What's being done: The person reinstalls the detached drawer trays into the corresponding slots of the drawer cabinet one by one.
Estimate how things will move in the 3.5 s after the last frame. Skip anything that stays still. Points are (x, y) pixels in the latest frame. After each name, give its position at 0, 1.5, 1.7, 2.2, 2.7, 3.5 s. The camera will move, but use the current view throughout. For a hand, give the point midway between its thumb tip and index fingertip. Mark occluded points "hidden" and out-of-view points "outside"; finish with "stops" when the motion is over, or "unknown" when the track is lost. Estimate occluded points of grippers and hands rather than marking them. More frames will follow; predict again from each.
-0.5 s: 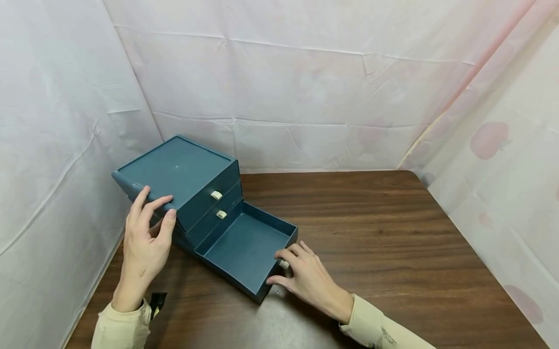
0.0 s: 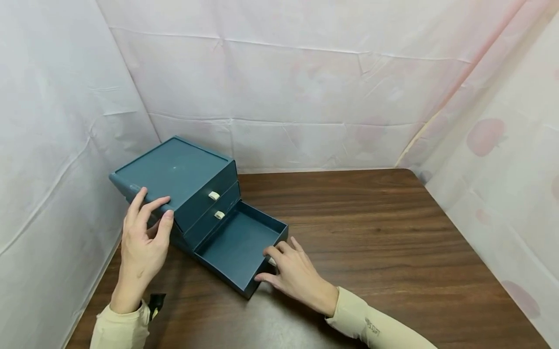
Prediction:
teal drawer tray: (239, 247) (235, 243) (231, 241) (224, 237) (217, 236) (206, 247)
right hand: (258, 270) (250, 272) (243, 269) (228, 256) (217, 251) (207, 235)

